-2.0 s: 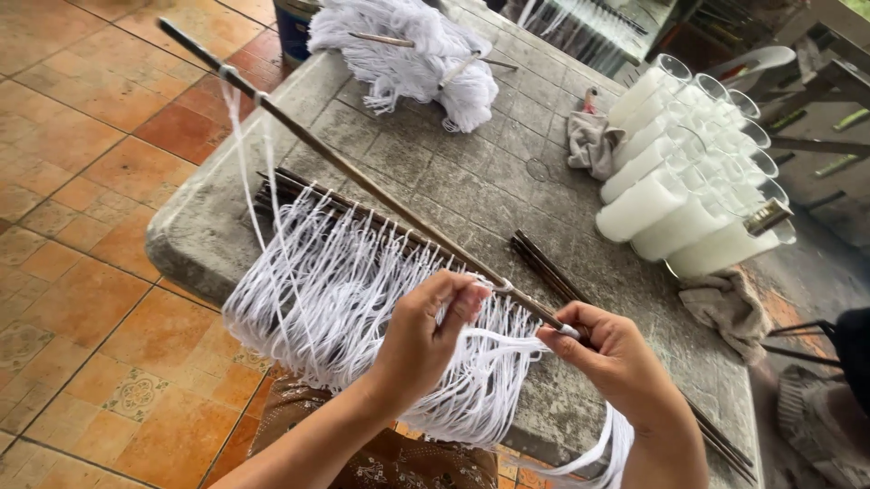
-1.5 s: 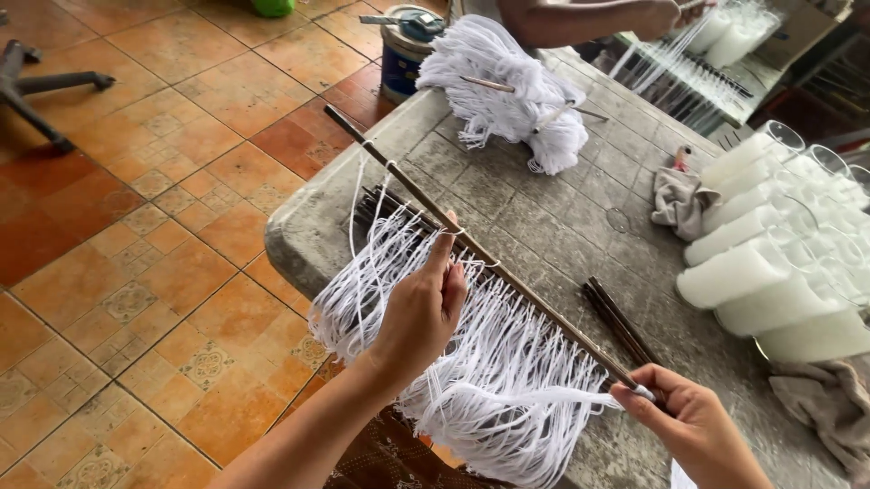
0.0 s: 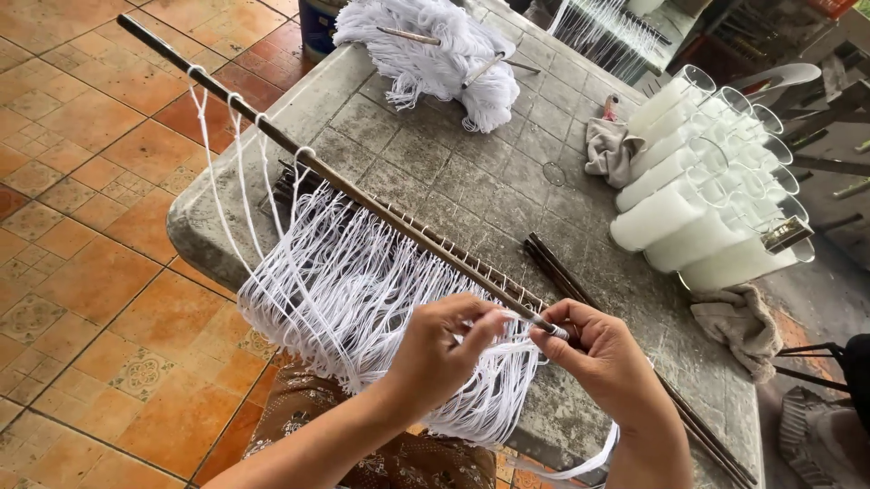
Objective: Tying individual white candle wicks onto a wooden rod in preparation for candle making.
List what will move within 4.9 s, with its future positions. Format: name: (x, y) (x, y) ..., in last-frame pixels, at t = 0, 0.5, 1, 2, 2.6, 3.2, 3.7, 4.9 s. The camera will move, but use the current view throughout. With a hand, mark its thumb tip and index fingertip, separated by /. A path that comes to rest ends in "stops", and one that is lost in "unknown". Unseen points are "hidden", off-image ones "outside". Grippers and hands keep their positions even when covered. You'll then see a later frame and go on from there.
wooden rod with white wicks: (356, 193) (391, 204) (391, 215) (430, 201) (371, 182) (382, 210) (388, 221) (373, 186)
left hand: (497, 322)/(505, 330) (422, 283)/(436, 265) (426, 280)/(398, 218) (292, 325)/(296, 360) (527, 357)/(533, 357) (417, 270)/(436, 287) (387, 247)/(377, 291) (438, 406)/(422, 404)
right hand: (532, 339)/(533, 332) (536, 333)/(537, 331) (533, 336)/(534, 332) (562, 327)/(562, 321) (529, 339)/(531, 324) (532, 342)/(535, 336) (534, 341)/(539, 337) (529, 316)/(534, 317)

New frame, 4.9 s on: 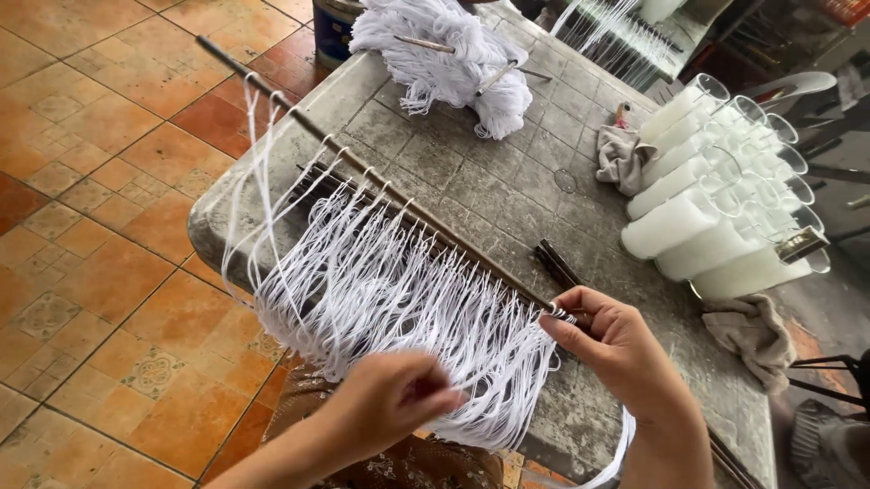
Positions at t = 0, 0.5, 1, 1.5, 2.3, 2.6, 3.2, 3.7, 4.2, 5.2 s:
wooden rod with white wicks: (391, 193) (394, 192) (409, 203) (409, 203) (396, 182) (380, 185) (435, 181) (394, 185) (404, 199) (438, 183)
left hand: (453, 411)/(437, 409) (501, 315)/(505, 321) (417, 257)/(431, 251) (464, 280)/(483, 294) (338, 443)/(306, 448) (532, 339)/(516, 308) (397, 383)/(389, 395) (550, 366)/(544, 333) (491, 297)/(499, 306) (435, 383)/(427, 413)
right hand: (544, 324)/(548, 325) (551, 338)/(554, 330) (553, 338)/(555, 331) (543, 339)/(545, 331) (542, 321)/(543, 318) (537, 325)/(534, 317) (577, 336)/(585, 329) (557, 338)/(562, 333) (556, 348)/(558, 336) (578, 327)/(586, 321)

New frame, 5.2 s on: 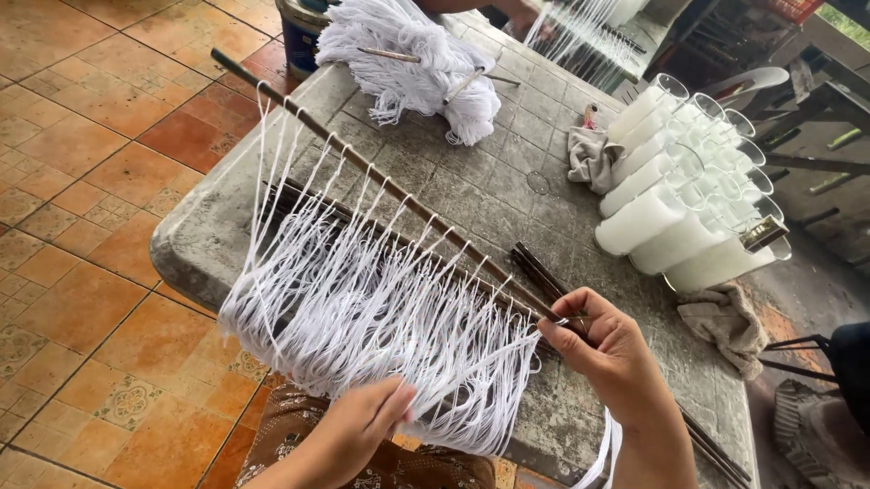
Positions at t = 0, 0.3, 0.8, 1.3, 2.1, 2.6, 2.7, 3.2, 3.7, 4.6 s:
wooden rod with white wicks: (400, 196) (382, 187) (355, 196) (354, 212) (452, 178) (438, 235) (434, 237) (407, 403) (423, 246) (425, 238)
left hand: (409, 396)/(402, 428) (347, 478)/(318, 484) (503, 352)/(514, 349) (474, 319)/(484, 330) (382, 430)/(377, 439) (506, 285)/(519, 275) (502, 281)/(513, 274) (405, 334)/(476, 341) (433, 260)/(442, 251) (433, 243)/(441, 228)
right hand: (545, 331)/(553, 325) (535, 326)/(542, 324) (522, 344)/(522, 328) (520, 348)/(528, 338) (666, 306)/(633, 307) (663, 333)/(629, 339) (661, 335)/(628, 344) (698, 398)/(655, 413) (560, 296)/(561, 306) (448, 283)/(476, 252)

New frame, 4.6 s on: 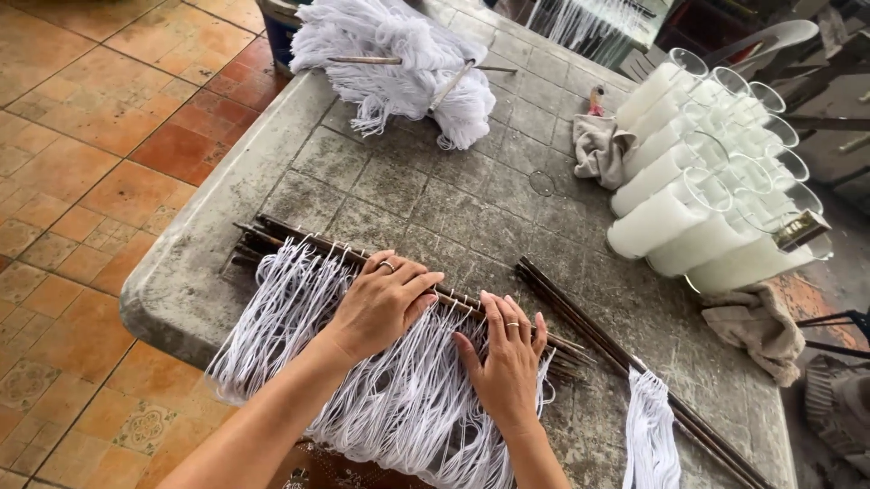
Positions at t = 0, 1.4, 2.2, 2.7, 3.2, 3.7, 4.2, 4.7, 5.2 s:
wooden rod with white wicks: (424, 288) (456, 292) (456, 292) (456, 292) hidden hidden hidden hidden hidden
wooden rod with white wicks: (642, 371) (642, 371) (639, 367) (630, 334) (435, 193) (429, 138) (325, 209) (393, 206) (378, 217)
left hand: (434, 295)/(442, 275) (448, 300)/(453, 280) (642, 377)/(657, 361) (683, 375)/(704, 367) (655, 463)/(685, 406) outside (555, 432)/(559, 442) (526, 435)/(531, 432) (534, 442)/(547, 424)
right hand: (454, 337)/(483, 295) outside (710, 431)/(720, 416) (812, 484)/(810, 460) (733, 470)/(700, 418) (651, 378)/(623, 343) (554, 428)/(548, 387) (551, 426)/(549, 413) (553, 430)/(554, 433)

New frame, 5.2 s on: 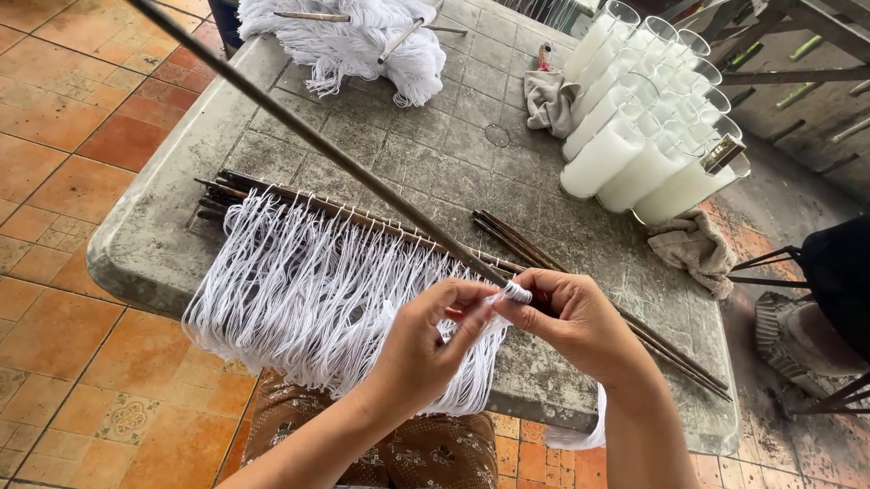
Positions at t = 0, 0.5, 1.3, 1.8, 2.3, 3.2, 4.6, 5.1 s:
wooden rod with white wicks: (336, 155) (332, 178) (375, 226) (417, 247) (402, 189) (305, 178) (393, 233) (399, 236)
left hand: (485, 319)/(495, 303) (471, 303)/(474, 322) (317, 233)/(325, 223) (185, 185)/(226, 212) (179, 304)/(155, 284) (456, 303)/(462, 312) (225, 198)/(247, 189) (184, 191)/(193, 180)
right hand: (500, 309)/(503, 314) (501, 312)/(514, 325) (525, 330)/(521, 329) (545, 335)/(547, 333) (542, 320)/(536, 317) (501, 325)/(504, 317) (528, 328)/(531, 327) (538, 329)/(538, 326)

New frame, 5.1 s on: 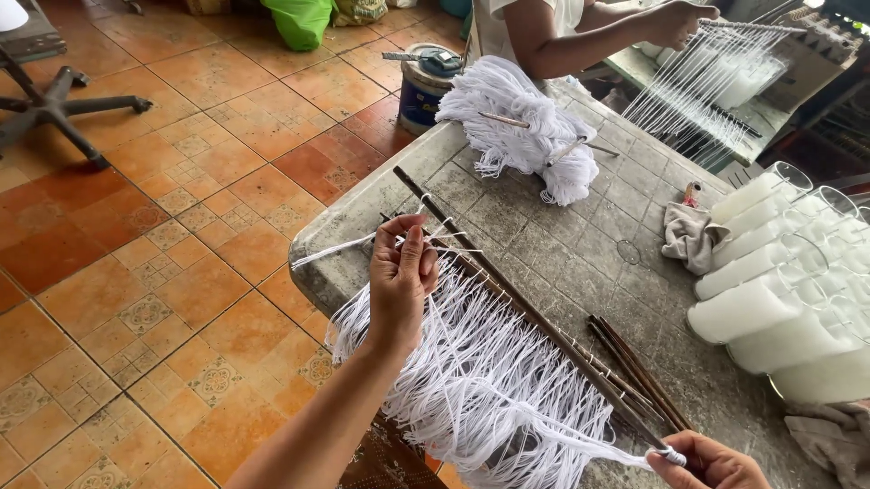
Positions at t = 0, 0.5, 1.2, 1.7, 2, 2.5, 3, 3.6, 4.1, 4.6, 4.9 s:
wooden rod with white wicks: (536, 318) (565, 249) (513, 252) (497, 248) (479, 249) (499, 268) (511, 290) (533, 306) (533, 311) (543, 313) (546, 309)
left hand: (420, 233)/(425, 227) (389, 406)/(397, 401) (641, 447)/(645, 440) (611, 421)/(612, 421) (609, 404)/(603, 417) (613, 416)/(594, 397) (526, 309)/(535, 346) (481, 274)/(492, 303) (479, 277)/(490, 303) (492, 286)/(498, 316) (503, 292)/(510, 325)
right hand: (649, 462)/(649, 459) (705, 452)/(700, 441) (659, 449)/(658, 428) (630, 435)/(633, 426) (624, 440)/(627, 427) (622, 434)/(620, 430) (642, 450)/(635, 444) (663, 465)/(659, 453) (663, 466)/(664, 455) (668, 467)/(664, 458) (669, 460)/(673, 459)

